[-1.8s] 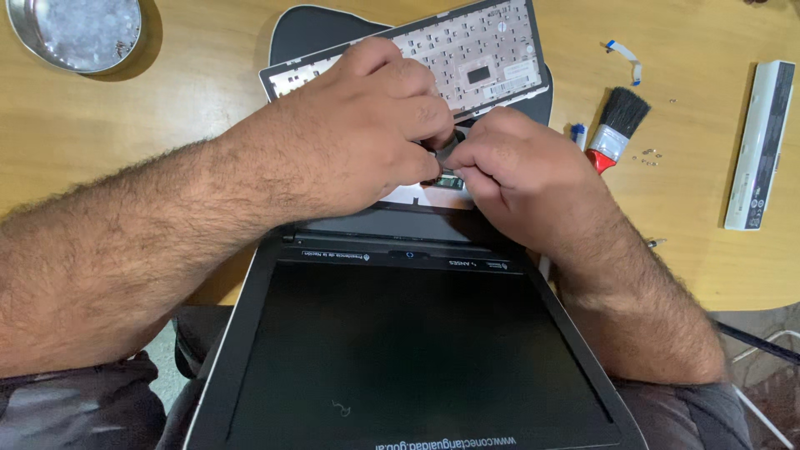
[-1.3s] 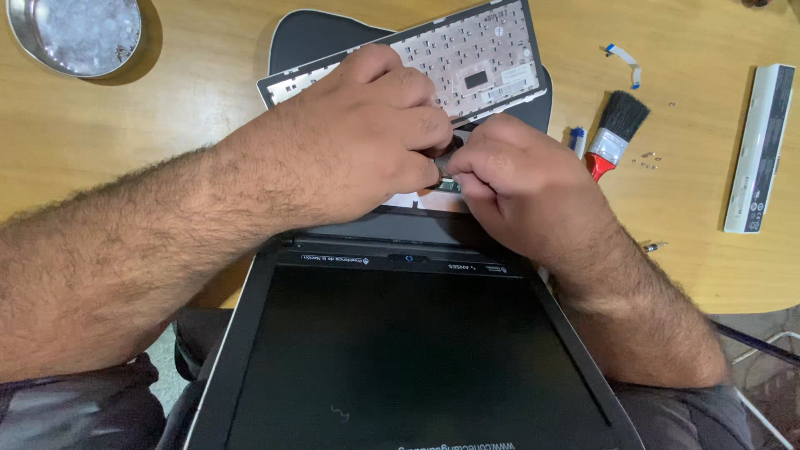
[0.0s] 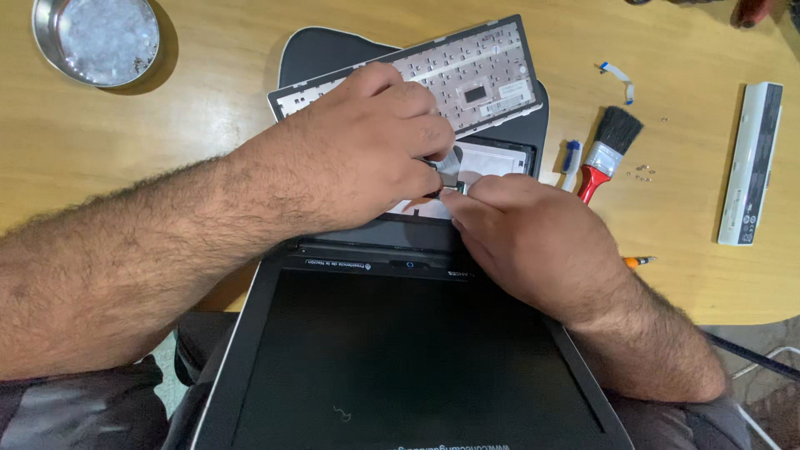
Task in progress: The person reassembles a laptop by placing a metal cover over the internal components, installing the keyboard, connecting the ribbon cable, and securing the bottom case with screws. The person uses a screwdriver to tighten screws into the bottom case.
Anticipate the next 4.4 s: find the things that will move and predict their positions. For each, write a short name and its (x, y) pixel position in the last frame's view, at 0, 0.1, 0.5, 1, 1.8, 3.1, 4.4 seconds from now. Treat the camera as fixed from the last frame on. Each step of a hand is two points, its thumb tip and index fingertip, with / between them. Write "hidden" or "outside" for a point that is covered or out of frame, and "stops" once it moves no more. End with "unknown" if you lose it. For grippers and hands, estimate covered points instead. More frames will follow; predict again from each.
black laptop keyboard: (410, 95) (409, 96) (409, 96) (420, 96) (441, 114) (416, 173) (421, 175)
left hand: (411, 176)/(423, 186) (413, 175)/(423, 185) (421, 179)/(421, 187) (404, 168)/(416, 157) (375, 155)/(451, 58) (310, 229)/(350, 150) (405, 221)/(394, 157)
right hand: (457, 215)/(464, 211) (458, 218)/(457, 209) (469, 216)/(453, 199) (474, 215)/(483, 214) (525, 140)/(578, 33) (503, 238)/(501, 176) (427, 222)/(462, 189)

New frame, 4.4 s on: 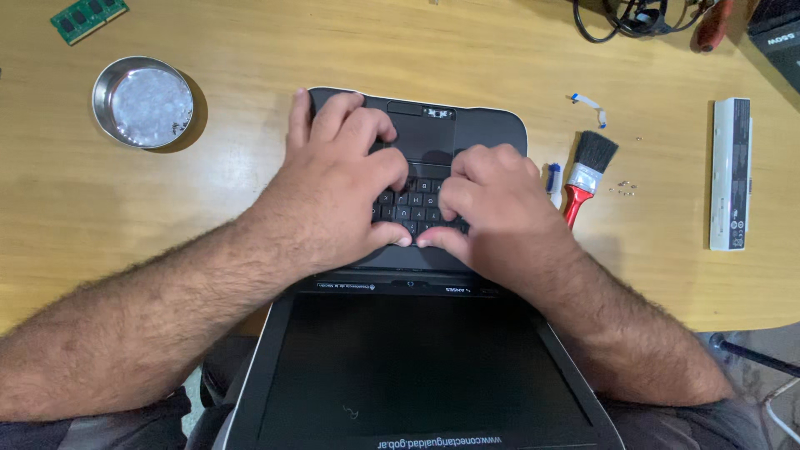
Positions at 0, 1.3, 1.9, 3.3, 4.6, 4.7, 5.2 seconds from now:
white laptop: (410, 278) (410, 278) (410, 278) (438, 289) (405, 238) (410, 230) (412, 234)
black laptop keyboard: (415, 205) (408, 201) (415, 203) (437, 225) hidden hidden hidden
orange-red screwdriver: (617, 276) (617, 276) (617, 276) (617, 276) (617, 276) (617, 276) (593, 260)
left hand: (403, 247)/(390, 191) (327, 234)/(355, 183) (348, 230)/(384, 219) (329, 354)/(345, 330) (304, 331)/(290, 298) (302, 325)/(290, 289) (351, 325)/(355, 205)
right hand: (424, 247)/(454, 215) (498, 250)/(482, 205) (454, 239)/(450, 223) (592, 214)/(679, 176) (482, 323)/(466, 327) (488, 317)/(464, 322) (560, 297)/(563, 301)

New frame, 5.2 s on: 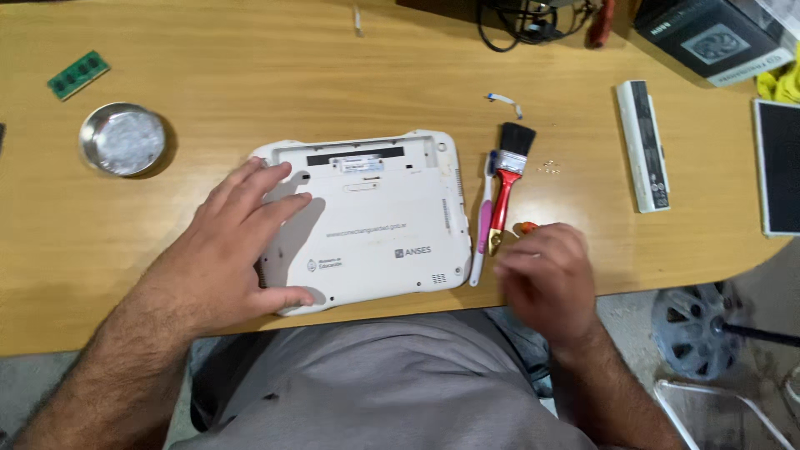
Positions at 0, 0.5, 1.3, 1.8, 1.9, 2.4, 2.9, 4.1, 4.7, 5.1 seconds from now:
round metal screw tin: (122, 139) (122, 139) (130, 140) (184, 141) (257, 165) (377, 223) (379, 224) (375, 219) stops
orange-red screwdriver: (526, 229) (540, 235) (439, 155) (459, 133) (457, 137) (445, 173) (408, 197) (418, 203) stops
left hand: (312, 304)/(303, 198) (349, 255)/(353, 156) (174, 180)/(82, 73) (204, 186)/(175, 101) (263, 210)/(257, 121) (360, 276)/(393, 175) (340, 259)/(351, 191) (375, 225)/(371, 206) (366, 210)/(354, 220) (368, 222)/(359, 227)
right hand: (497, 261)/(499, 264) (537, 245)/(536, 221) (429, 156)/(438, 138) (449, 135)/(456, 117) (447, 137)/(454, 120) (444, 186)/(457, 147) (420, 218)/(424, 183) (435, 217)/(455, 185) (438, 219)/(459, 189) (437, 231)/(458, 201)

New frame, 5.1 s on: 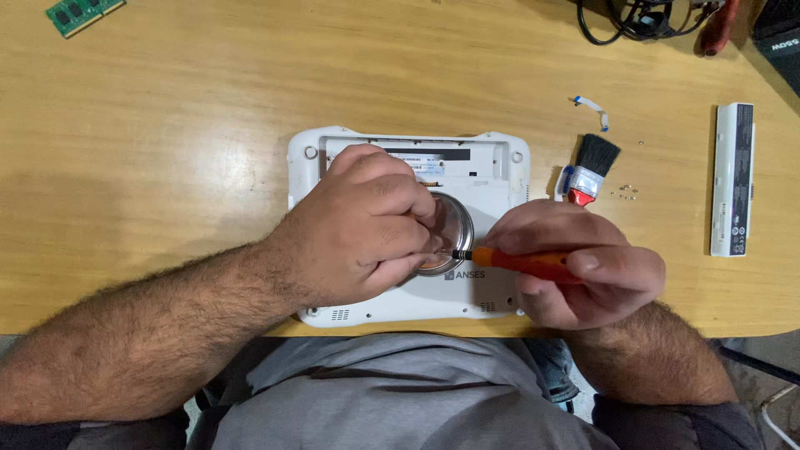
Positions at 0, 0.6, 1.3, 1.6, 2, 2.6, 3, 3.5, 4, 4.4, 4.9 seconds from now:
orange-red screwdriver: (520, 261) (516, 276) (503, 292) (502, 291) (499, 290) (520, 281) (612, 311) (568, 318) (558, 313) (560, 312) (551, 326)
left hand: (434, 247)/(423, 251) (444, 258)/(434, 257) (444, 262)/(429, 259) (448, 265)/(441, 261) (448, 266)/(441, 261) (430, 267)/(442, 218) (387, 156)/(395, 128) (377, 146)/(386, 134) (378, 150)/(386, 132) stops
right hand: (532, 285)/(583, 267) (514, 299)/(570, 296) (510, 316)/(551, 322) (500, 312)/(549, 315) (492, 304)/(542, 317) (518, 305)/(571, 303) (603, 315)/(687, 320) (558, 321)/(605, 317) (545, 313)/(585, 308) (572, 328)/(583, 309) (543, 344)/(569, 332)

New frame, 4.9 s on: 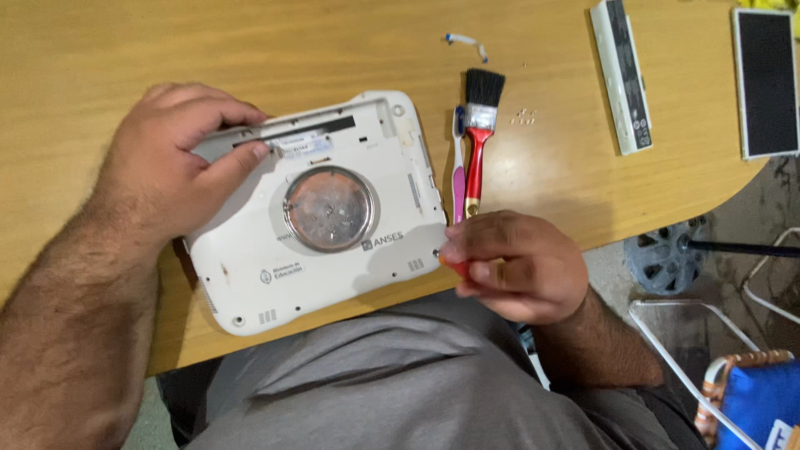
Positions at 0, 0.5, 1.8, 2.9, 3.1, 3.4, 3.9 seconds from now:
right hand: (461, 284)/(472, 265) (457, 287)/(483, 278) (465, 288)/(499, 279) (473, 272)/(475, 276) (462, 276)/(492, 279) (456, 289)/(484, 286) (473, 280)/(483, 288)

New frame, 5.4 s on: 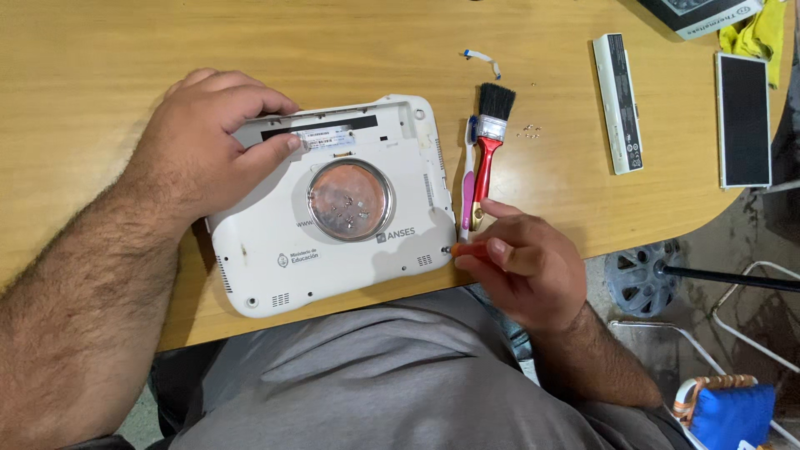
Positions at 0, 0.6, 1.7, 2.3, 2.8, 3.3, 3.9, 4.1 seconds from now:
white laptop: (328, 205) (331, 208) (338, 191) (334, 183) (330, 171) stops
round metal screw tin: (349, 199) (349, 199) (349, 199) (349, 199) (341, 153) (339, 158) stops
orange-red screwdriver: (474, 250) (470, 263) (484, 242) (420, 124) (398, 140) (395, 148) (393, 148) (404, 143)
left hand: (294, 142)/(292, 111) (289, 136)/(294, 114) (275, 100)/(289, 94) (288, 140)/(298, 110) (318, 188)/(322, 166) (317, 188)/(318, 171) (320, 190)/(317, 173) (342, 191)/(321, 171)
right hand: (463, 258)/(495, 257) (463, 264)/(477, 264) (473, 249)/(497, 238) (423, 134)/(464, 99) (397, 160)/(417, 122) (397, 166)/(416, 129) (394, 165)/(409, 131) (408, 156)/(432, 120)

